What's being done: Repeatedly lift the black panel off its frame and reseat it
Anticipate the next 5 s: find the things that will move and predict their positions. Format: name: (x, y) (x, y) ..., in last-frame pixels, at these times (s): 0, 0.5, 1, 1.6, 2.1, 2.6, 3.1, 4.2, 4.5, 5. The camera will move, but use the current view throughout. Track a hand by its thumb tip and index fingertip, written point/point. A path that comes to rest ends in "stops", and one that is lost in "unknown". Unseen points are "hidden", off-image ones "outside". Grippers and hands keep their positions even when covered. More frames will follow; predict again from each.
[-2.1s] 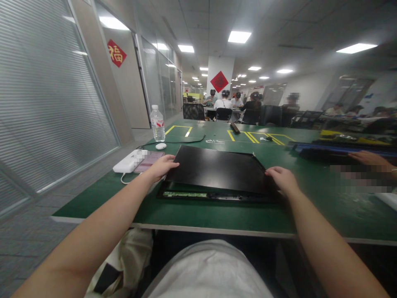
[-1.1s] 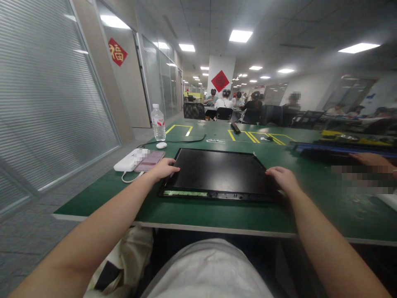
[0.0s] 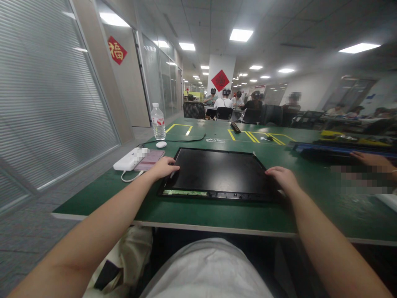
left hand: (179, 168)/(178, 168) (179, 167)/(178, 169) (178, 167)/(178, 169) (182, 173)/(182, 162) (180, 186)/(189, 169) (177, 190)/(190, 170) (178, 187)/(191, 171) (170, 168)/(177, 164) stops
right hand: (267, 173)/(266, 173) (268, 173)/(266, 173) (267, 173)/(267, 174) (267, 173)/(264, 171) (264, 176)/(259, 172) (264, 176)/(260, 173) (265, 176)/(260, 174) (270, 178)/(264, 174) (270, 180)/(263, 175) (272, 181)/(263, 175)

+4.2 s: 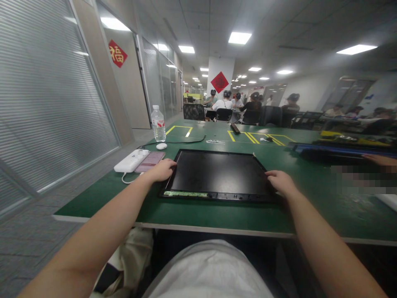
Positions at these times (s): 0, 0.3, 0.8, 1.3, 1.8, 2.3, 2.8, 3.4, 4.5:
black flat panel: (218, 171) (218, 171) (218, 171) (216, 172) (217, 169) (217, 168) (218, 167) (218, 165) (232, 157)
left hand: (170, 170)/(178, 165) (171, 171)/(179, 166) (171, 170)/(178, 166) (171, 170)/(179, 162) (174, 166)/(181, 155) (180, 164)/(177, 156) (182, 165)/(181, 155) (182, 160)/(183, 151) (181, 152)/(182, 149)
right hand: (270, 179)/(264, 175) (270, 180)/(264, 175) (272, 182)/(263, 175) (270, 181)/(263, 175) (270, 180)/(263, 175) (271, 180)/(263, 175) (270, 180)/(264, 175) (269, 179)/(264, 175) (284, 162)/(280, 162)

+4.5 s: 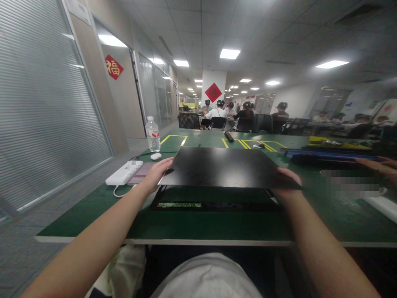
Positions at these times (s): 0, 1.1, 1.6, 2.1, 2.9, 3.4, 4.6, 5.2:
black flat panel: (225, 166) (279, 165) (284, 165) (269, 164) (278, 164) (257, 159) (206, 163) (209, 168)
left hand: (175, 162)/(177, 159) (179, 185)/(180, 179) (179, 185)/(180, 180) (178, 184)/(180, 180) (178, 185)/(181, 181) (180, 174)/(179, 170) (163, 163)/(165, 159) (170, 166)/(168, 161)
right hand: (275, 169)/(271, 168) (292, 170)/(297, 173) (284, 171)/(291, 170) (277, 175)/(276, 171) (280, 167)/(286, 169) (283, 170)/(287, 167) (262, 177)/(260, 170) (265, 173)/(263, 169)

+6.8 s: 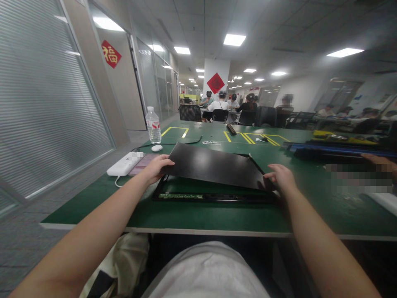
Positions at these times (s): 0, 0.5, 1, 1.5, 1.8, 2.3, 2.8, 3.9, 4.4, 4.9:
right hand: (270, 167)/(267, 167) (268, 167)/(266, 169) (267, 170)/(265, 170) (266, 171)/(264, 171) (265, 172)/(263, 171) stops

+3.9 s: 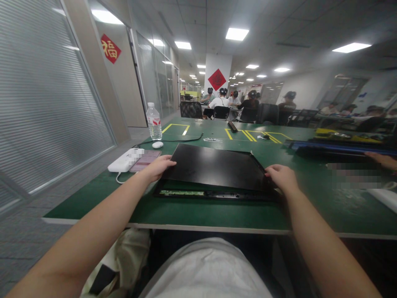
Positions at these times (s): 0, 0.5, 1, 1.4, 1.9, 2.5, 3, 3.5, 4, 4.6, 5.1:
left hand: (181, 163)/(179, 158) (181, 164)/(180, 158) (179, 164)/(179, 157) (179, 161)/(179, 154) (177, 167)/(176, 161) (177, 172)/(176, 167) (178, 172)/(176, 168) (178, 175)/(179, 161) (175, 188)/(185, 169) (175, 188)/(188, 171) (175, 169)/(176, 164)
right hand: (268, 170)/(265, 172) (268, 170)/(264, 173) (268, 170)/(265, 171) (268, 170)/(266, 171) (267, 169)/(265, 170) (267, 169)/(265, 170) (267, 169)/(265, 170) (267, 170)/(264, 171) (257, 173)/(253, 171) (257, 173)/(254, 172) (266, 173)/(262, 171)

